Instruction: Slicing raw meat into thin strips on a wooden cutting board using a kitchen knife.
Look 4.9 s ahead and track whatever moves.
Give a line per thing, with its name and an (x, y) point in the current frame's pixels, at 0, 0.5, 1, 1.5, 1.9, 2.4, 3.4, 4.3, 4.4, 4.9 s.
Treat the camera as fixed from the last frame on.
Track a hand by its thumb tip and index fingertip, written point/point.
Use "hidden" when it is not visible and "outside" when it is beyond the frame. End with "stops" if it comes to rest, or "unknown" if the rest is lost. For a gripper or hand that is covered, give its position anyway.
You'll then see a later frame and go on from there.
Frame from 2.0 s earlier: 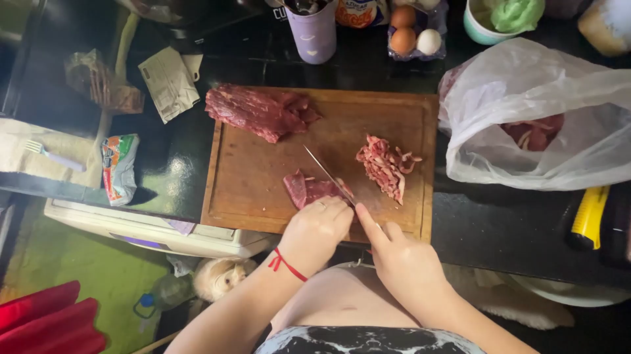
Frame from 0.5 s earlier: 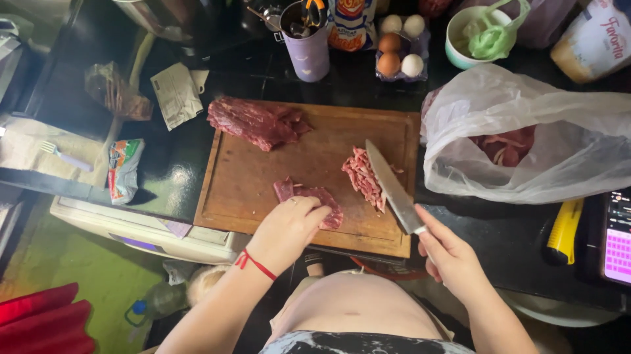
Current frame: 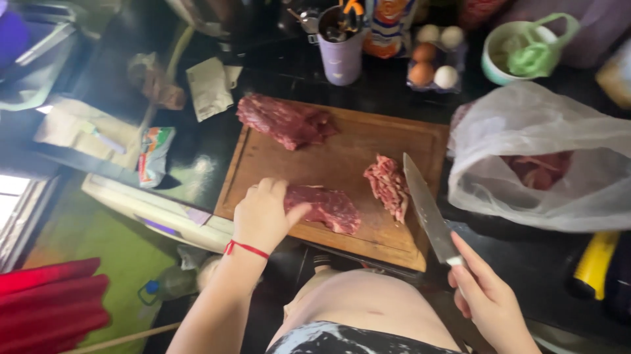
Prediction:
kitchen knife with white handle: (431, 214) (416, 216) (413, 221) (415, 226) (416, 233) (372, 219) (359, 195) (426, 225) (431, 225) (446, 233)
oblong slice of raw meat: (321, 207) (324, 210) (327, 210) (329, 218) (343, 243) (344, 223) (345, 216) (344, 225) (341, 218) (269, 107)
left hand: (309, 207)/(285, 186) (300, 200)/(300, 205) (306, 199)/(307, 199) (329, 217)/(333, 214) (352, 209)/(355, 211) (340, 208)/(346, 204) (341, 237)/(347, 204) (339, 210)/(337, 205) (330, 198)/(326, 192) (273, 118)/(291, 103)
right hand: (459, 270)/(459, 235) (449, 276)/(444, 238) (447, 281)/(442, 242) (448, 289)/(443, 249) (445, 297)/(444, 258) (407, 278)/(398, 240) (398, 257)/(383, 219) (452, 291)/(453, 254) (456, 292)/(458, 254) (458, 302)/(470, 262)

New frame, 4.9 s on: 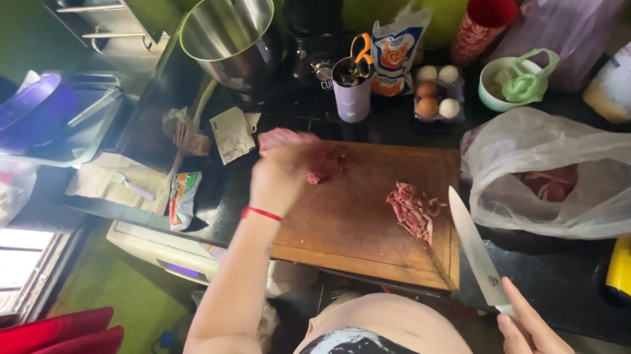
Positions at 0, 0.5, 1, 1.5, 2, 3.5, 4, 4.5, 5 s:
kitchen knife with white handle: (477, 252) (544, 270) (619, 291) outside outside (451, 258) (406, 237) (388, 227) (388, 230)
oblong slice of raw meat: (294, 148) (299, 160) stops
left hand: (303, 157)/(319, 143) (374, 226)/(373, 213) (520, 233)/(525, 222) (555, 161)/(552, 166) (530, 145)/(525, 151) (392, 279)/(393, 259) (390, 263)/(388, 236) (389, 258)/(387, 236) (389, 256)/(388, 235)

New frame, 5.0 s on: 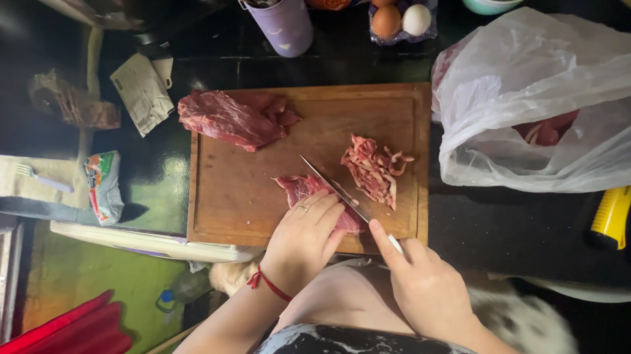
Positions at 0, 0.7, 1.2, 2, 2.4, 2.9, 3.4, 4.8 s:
kitchen knife with white handle: (343, 197) (326, 177) (367, 188) (404, 175) (349, 228) (346, 213) (351, 187) (454, 215)
triangular slice of raw meat: (317, 201) (314, 200) (319, 203) (317, 208) (317, 212) (316, 213) (316, 208) (268, 215)
left hand: (344, 230)/(341, 205) (342, 232)/(341, 205) (340, 238)/(341, 206) (290, 197)/(280, 182) (274, 194)/(272, 192) (285, 213)/(279, 203) (333, 245)/(330, 236) (248, 210)/(256, 201)
right hand: (407, 263)/(376, 226) (381, 248)/(358, 208) (410, 240)/(395, 204) (449, 237)/(439, 198) (418, 264)/(394, 231) (435, 241)/(400, 211) (424, 227)/(398, 199) (505, 281)/(500, 236)

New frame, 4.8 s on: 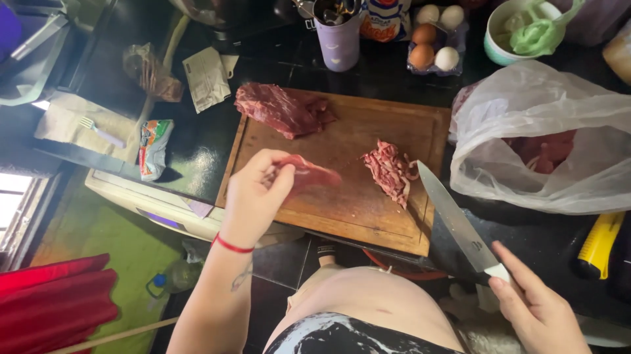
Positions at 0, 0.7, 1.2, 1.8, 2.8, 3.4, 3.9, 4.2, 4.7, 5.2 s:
kitchen knife with white handle: (457, 223) (387, 216) (409, 218) (396, 222) (366, 204) (374, 209) (380, 205) (369, 200) (360, 189) (355, 185)
triangular slice of raw meat: (308, 177) (340, 199) (326, 185) (339, 188) stops
left hand: (293, 169)/(301, 164) (362, 224)/(366, 213) (317, 173)/(321, 174) (355, 208)/(365, 206) (353, 210)/(366, 208) (359, 213)/(366, 209) (354, 216)/(357, 215) (357, 213)/(356, 191) (355, 213)/(353, 192) (352, 209)/(353, 191)
right hand: (497, 285)/(497, 247) (422, 290)/(414, 248) (429, 290)/(430, 249) (419, 288)/(415, 251) (402, 272)/(392, 239) (407, 275)/(398, 239) (408, 277)/(403, 241) (400, 266)/(392, 230) (389, 256)/(381, 222) (377, 256)/(370, 218)

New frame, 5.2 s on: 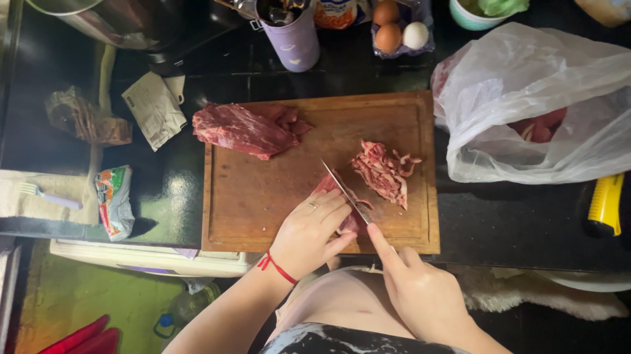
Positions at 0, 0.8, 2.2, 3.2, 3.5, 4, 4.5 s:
kitchen knife with white handle: (349, 197) (369, 197) (445, 216) (425, 215) (424, 221) (423, 222) (433, 226)
triangular slice of raw meat: (331, 205) (338, 204) (336, 219) (340, 213) (332, 207) (327, 203) (323, 204)
left hand: (353, 227)/(350, 207) (351, 225)/(352, 205) (339, 207)/(335, 201) (332, 222)/(329, 213) (384, 246)/(383, 246) (359, 208)/(360, 211) (357, 214)/(359, 213)
right hand: (390, 267)/(374, 230) (411, 264)/(400, 226) (503, 276)/(489, 238) (484, 275)/(466, 237) (478, 278)/(461, 240) (476, 285)/(462, 247) (481, 293)/(471, 254)

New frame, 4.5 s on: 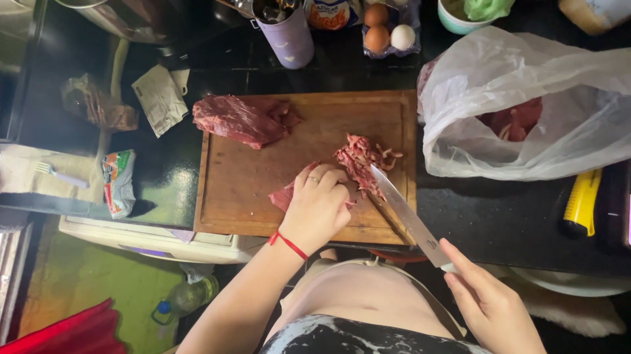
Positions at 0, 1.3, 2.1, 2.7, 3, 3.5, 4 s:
kitchen knife with white handle: (411, 218) (366, 217) (370, 209) (343, 192) (335, 186) (331, 181) (359, 174)
triangular slice of raw meat: (307, 192) (308, 194) (315, 194) (316, 195) (313, 195) (311, 194) (322, 199)
left hand: (339, 202)/(341, 202) (344, 234)/(358, 220) (320, 210)/(325, 196) (325, 202)/(323, 180) (326, 203)/(323, 181) (326, 203)/(322, 182) (317, 200)/(319, 186)
right hand: (452, 284)/(445, 246) (410, 283)/(401, 247) (399, 278)/(395, 237) (386, 263)/(369, 225) (382, 251)/(363, 216) (376, 244)/(356, 211) (392, 243)/(381, 207)

